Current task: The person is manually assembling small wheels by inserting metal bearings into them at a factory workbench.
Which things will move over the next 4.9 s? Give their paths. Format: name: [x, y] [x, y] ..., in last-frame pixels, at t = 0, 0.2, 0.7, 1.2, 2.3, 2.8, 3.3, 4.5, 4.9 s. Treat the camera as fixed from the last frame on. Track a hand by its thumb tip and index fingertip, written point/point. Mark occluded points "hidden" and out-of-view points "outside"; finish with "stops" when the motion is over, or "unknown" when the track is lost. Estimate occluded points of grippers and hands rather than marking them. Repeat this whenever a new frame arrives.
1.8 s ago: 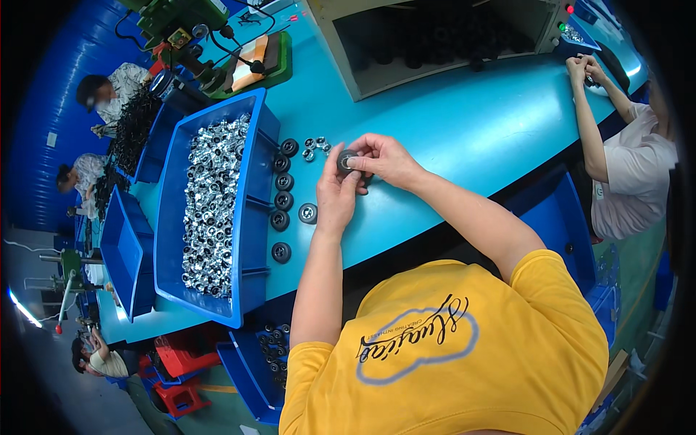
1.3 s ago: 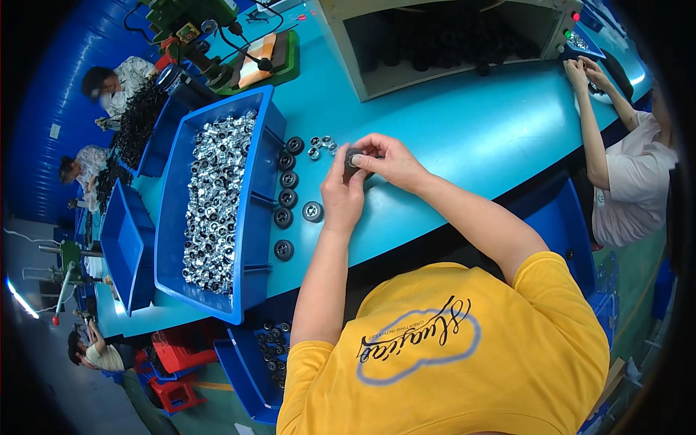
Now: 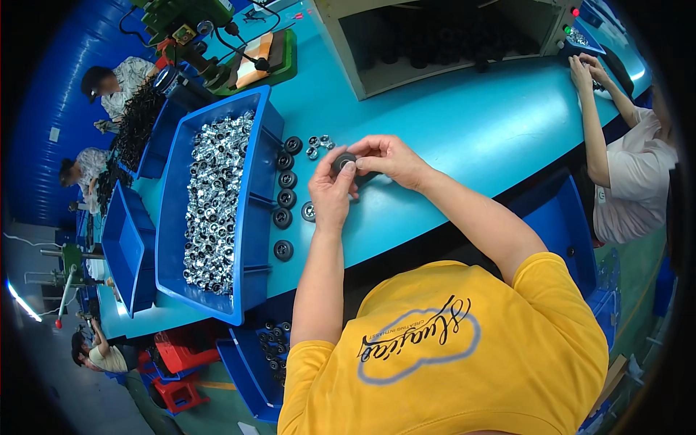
black wheel with metal hub: [344, 163] [345, 162] [346, 161] [351, 158] [355, 161] [309, 128] [290, 131] stops
left hand: [351, 166]/[344, 149] [349, 162]/[344, 146] [335, 159]/[354, 165] [341, 160]/[345, 149] [366, 171]/[352, 147] [397, 191]/[388, 188] [396, 194]/[391, 191] [344, 161]/[342, 155] [343, 165]/[347, 161]
right hand: [358, 166]/[345, 152] [355, 172]/[343, 147] [352, 158]/[351, 157] [356, 151]/[356, 157] [361, 152]/[354, 143] [312, 126]/[314, 120] [304, 111]/[304, 108] [344, 159]/[342, 157] [350, 163]/[351, 162]

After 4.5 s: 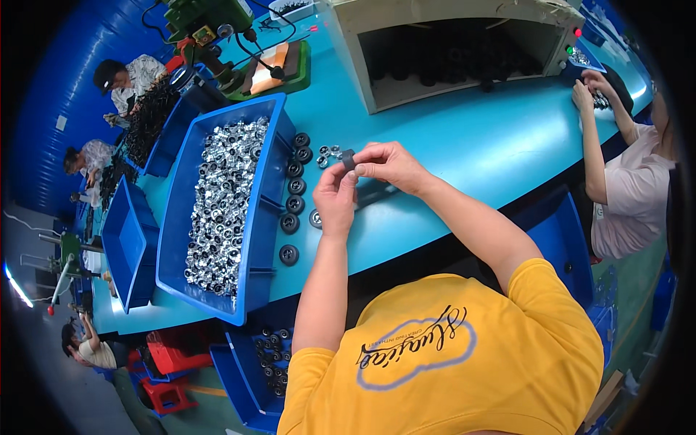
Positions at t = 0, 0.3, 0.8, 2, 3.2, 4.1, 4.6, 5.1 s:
left hand: [352, 172]/[351, 166] [352, 175]/[355, 172] [340, 171]/[346, 169] [360, 177]/[356, 176] [356, 177]/[356, 174] [336, 169]/[345, 167] [343, 170]/[348, 171] [349, 173]/[349, 173]

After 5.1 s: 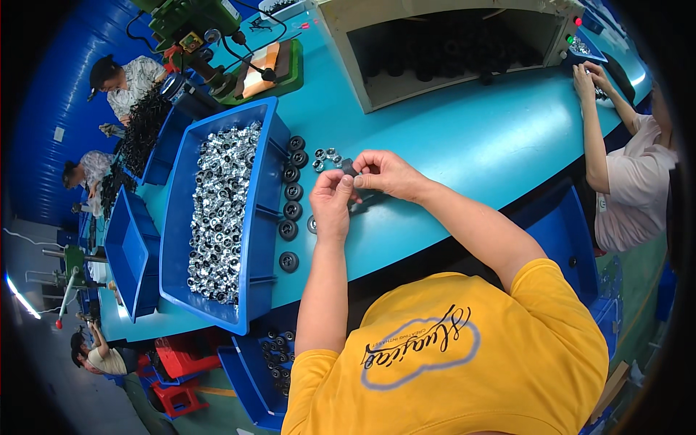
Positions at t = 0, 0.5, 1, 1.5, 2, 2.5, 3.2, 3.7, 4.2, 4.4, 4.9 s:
black rubber wheel: [349, 169] [309, 172] [326, 172] [344, 174] [345, 173] [353, 175] [351, 181] [354, 172] [363, 171] stops
shiny metal bearing hub: [337, 160] [332, 155] [349, 157] [352, 174] [346, 174] [354, 175] [351, 181] [354, 172] [356, 171] stops
left hand: [347, 175]/[347, 176] [297, 180]/[306, 172] [312, 176]/[322, 171] [330, 175]/[339, 172] [351, 176]/[344, 165] [359, 179]/[352, 164] [353, 179]/[352, 170] [352, 175]/[353, 160] [365, 183]/[358, 160] [362, 181]/[353, 160] [362, 179]/[352, 157]
right hand: [351, 184]/[354, 177] [338, 162]/[335, 151] [349, 170]/[347, 154] [355, 185]/[354, 171] [357, 182]/[350, 163] [358, 172]/[354, 161] [356, 182]/[357, 172] [357, 174]/[355, 164] [362, 172]/[362, 163] [358, 171]/[357, 161] [362, 164]/[357, 160]

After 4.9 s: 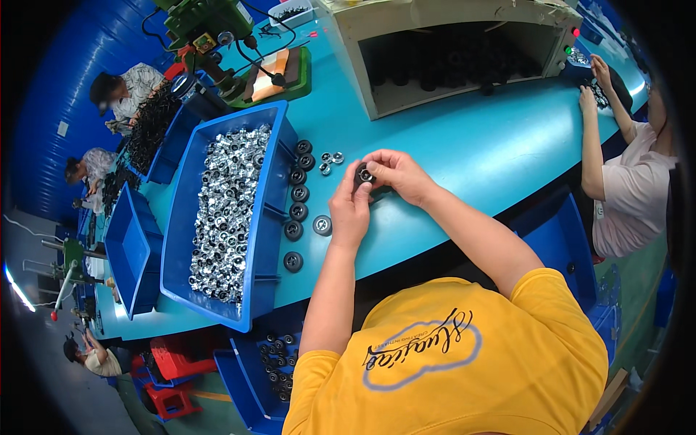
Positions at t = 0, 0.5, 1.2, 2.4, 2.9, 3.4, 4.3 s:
left hand: [367, 183]/[358, 162] [358, 180]/[356, 171] [369, 186]/[357, 163] [368, 183]/[355, 161] [368, 180]/[361, 168] [346, 173]/[358, 169] [365, 181]/[351, 160]
right hand: [368, 168]/[363, 165] [362, 175]/[359, 173] [364, 173]/[360, 169] [364, 172]/[355, 165] [366, 168]/[360, 167] [365, 176]/[357, 166] [361, 185]/[356, 162]

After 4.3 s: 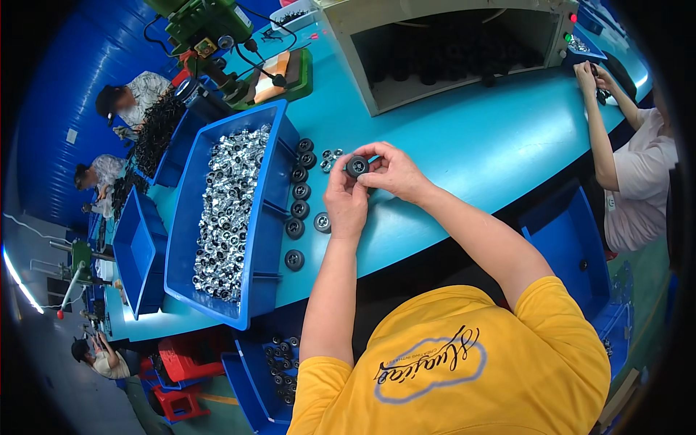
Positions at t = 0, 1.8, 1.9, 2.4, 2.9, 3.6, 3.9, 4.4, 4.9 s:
black rubber wheel: [358, 166] [334, 193] stops
black rubber wheel: hidden [373, 145] [367, 150] [360, 157] [370, 149] [365, 154] [367, 152] [290, 172] [337, 159]
shiny metal bearing hub: [358, 166] [335, 194] stops
shiny metal bearing hub: [338, 153] [338, 153] [338, 153] [338, 153] [338, 153] [338, 153] [338, 153] [338, 153] [364, 139]
left hand: [365, 176]/[351, 156] [380, 170]/[373, 161] [372, 163]/[367, 154] [353, 160]/[362, 163] [369, 164]/[371, 156] [354, 161]/[362, 162] [362, 162]/[370, 163] [282, 177]/[297, 174] [320, 157]/[344, 160]
right hand: [361, 180]/[357, 157] [375, 147]/[382, 154] [372, 151]/[376, 161] [369, 170]/[369, 162] [374, 154]/[375, 158] [371, 169]/[377, 162] [369, 168]/[376, 165] [352, 172]/[349, 164] [363, 149]/[362, 140]

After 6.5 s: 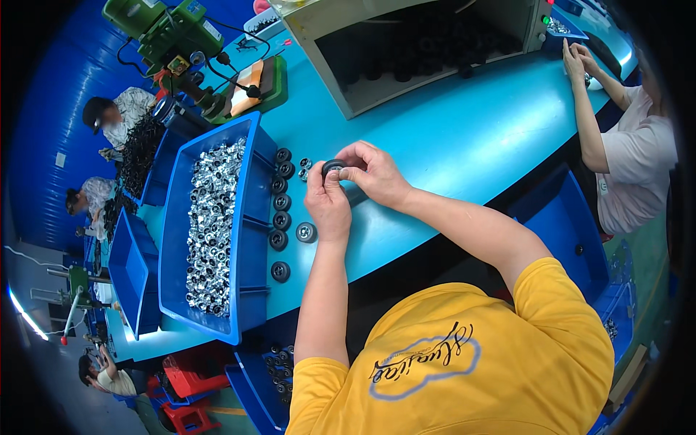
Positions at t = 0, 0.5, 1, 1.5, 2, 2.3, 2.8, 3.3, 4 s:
left hand: [331, 171]/[333, 166] [343, 170]/[338, 155] [347, 173]/[341, 159] [342, 170]/[343, 163] [346, 171]/[335, 154] [349, 175]/[336, 154] stops
right hand: [337, 174]/[340, 163] [338, 164]/[338, 158] [343, 166]/[349, 160] [339, 167]/[344, 164] [340, 161]/[339, 163] [342, 168]/[345, 163] [346, 170]/[343, 162] [347, 169]/[347, 163] [345, 160]/[340, 159]

